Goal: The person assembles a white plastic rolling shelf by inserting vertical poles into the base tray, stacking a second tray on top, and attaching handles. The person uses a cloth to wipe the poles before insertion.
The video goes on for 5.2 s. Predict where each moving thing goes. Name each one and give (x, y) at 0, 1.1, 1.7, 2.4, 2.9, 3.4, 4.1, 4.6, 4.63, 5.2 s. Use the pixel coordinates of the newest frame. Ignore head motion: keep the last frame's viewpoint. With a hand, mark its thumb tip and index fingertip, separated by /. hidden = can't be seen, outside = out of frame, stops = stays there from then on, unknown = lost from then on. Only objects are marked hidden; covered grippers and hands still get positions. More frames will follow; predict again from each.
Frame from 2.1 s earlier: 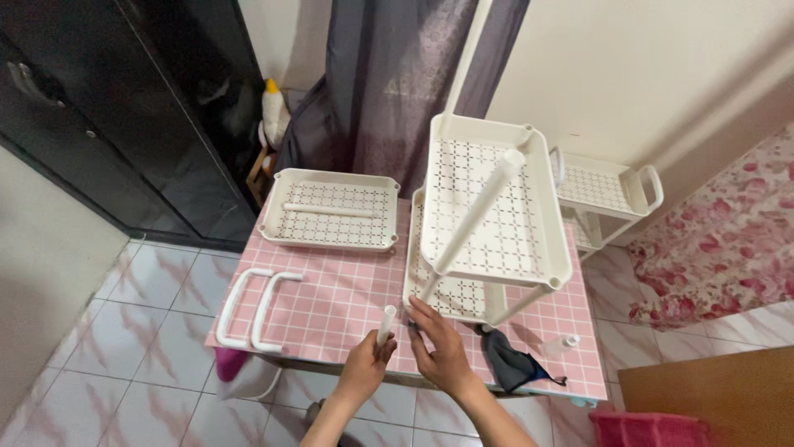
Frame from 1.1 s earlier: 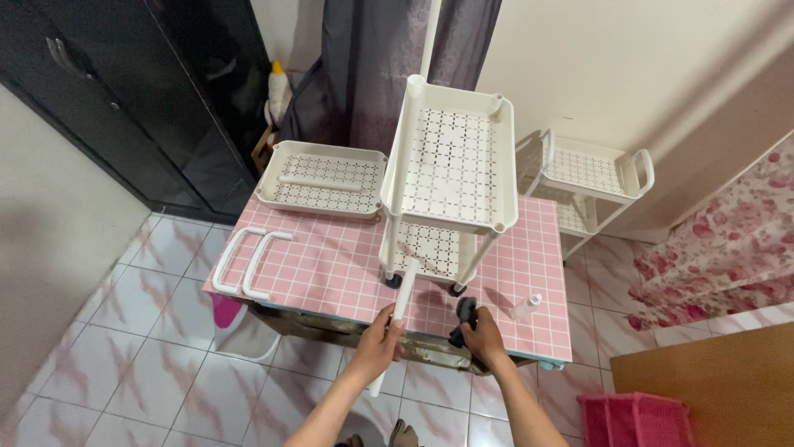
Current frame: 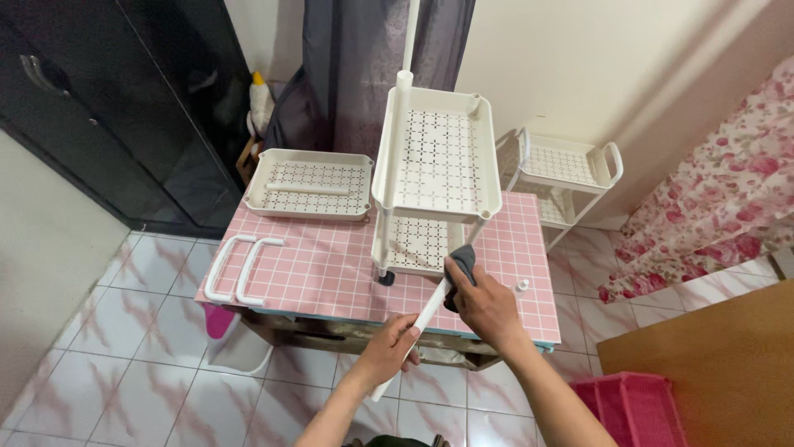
white plastic pole: (417, 327) (440, 328) (438, 330) (444, 311) (434, 299) (445, 327) (446, 312) (420, 285) (420, 285) (428, 266)
dark gray cloth: (460, 267) (467, 293) (452, 320) (434, 338) (433, 378) (494, 262) (476, 323) (444, 336) (444, 336) (480, 306)
left hand: (416, 330)/(423, 318) (437, 345)/(444, 322) (431, 341)/(444, 330) (418, 305)/(440, 304) (427, 297)/(438, 297) (437, 322)/(449, 323) (440, 318)/(445, 314) (428, 294)/(430, 286) (427, 293)/(430, 285) (440, 282)/(436, 270)
right hand: (458, 294)/(446, 264) (473, 318)/(462, 290) (461, 343)/(448, 313) (444, 371)/(428, 339) (450, 405)/(427, 379) (499, 284)/(495, 253) (477, 291)/(464, 281) (444, 342)/(446, 312) (444, 343)/(447, 314) (481, 317)/(483, 294)

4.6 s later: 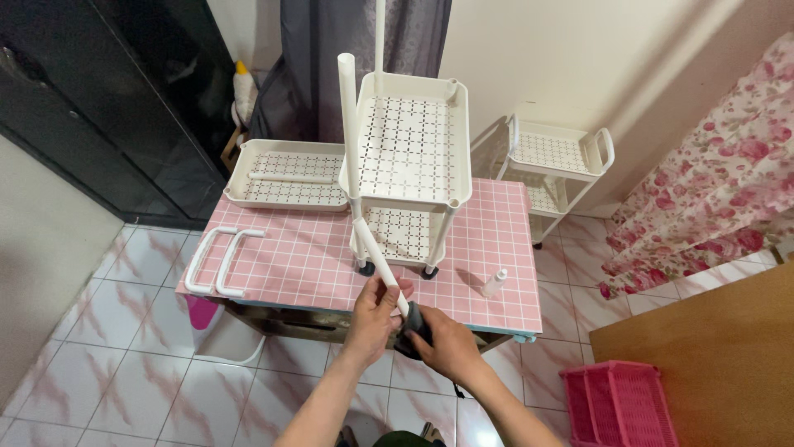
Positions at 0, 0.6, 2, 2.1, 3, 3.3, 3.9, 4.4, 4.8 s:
white plastic pole: (388, 278) (394, 259) (480, 125) (481, 123) (485, 136) (483, 138) stops
dark gray cloth: (412, 329) (458, 298) stops
left hand: (394, 287)/(398, 278) (407, 276)/(404, 263) (456, 211)/(448, 190) (456, 208)/(450, 192) (458, 208)/(449, 205) (455, 213)/(450, 212) (455, 211)/(452, 210) (458, 212)/(451, 207) (461, 214)/(453, 206)
right hand: (412, 336)/(416, 307) (458, 309)/(461, 285) (462, 170)/(466, 160) (463, 170)/(466, 159) (456, 150)/(460, 160) (456, 145)/(460, 168) (450, 155)/(460, 177) (448, 157)/(462, 176) (498, 163)/(473, 145)

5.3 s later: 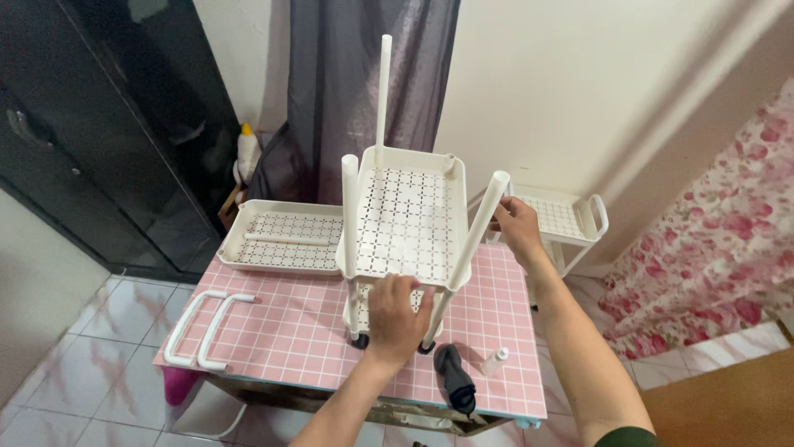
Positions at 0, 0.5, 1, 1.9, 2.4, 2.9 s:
white plastic pole: (476, 231) (469, 232) (467, 249) (376, 187) (366, 176) (378, 183)
partly assembled white rolling shelf: (404, 233) (401, 227) (407, 230) (471, 235) (459, 239) (458, 240)
left hand: (433, 289)/(417, 284) (386, 270)/(390, 282) (386, 267)/(388, 277) (382, 199)/(385, 206) (366, 194)/(381, 198) (357, 205)/(370, 205)
right hand: (494, 203)/(490, 203) (444, 153)/(441, 141) (464, 165)/(453, 155) (578, 248)/(581, 240) (557, 262)/(559, 259) (555, 259)/(581, 252)

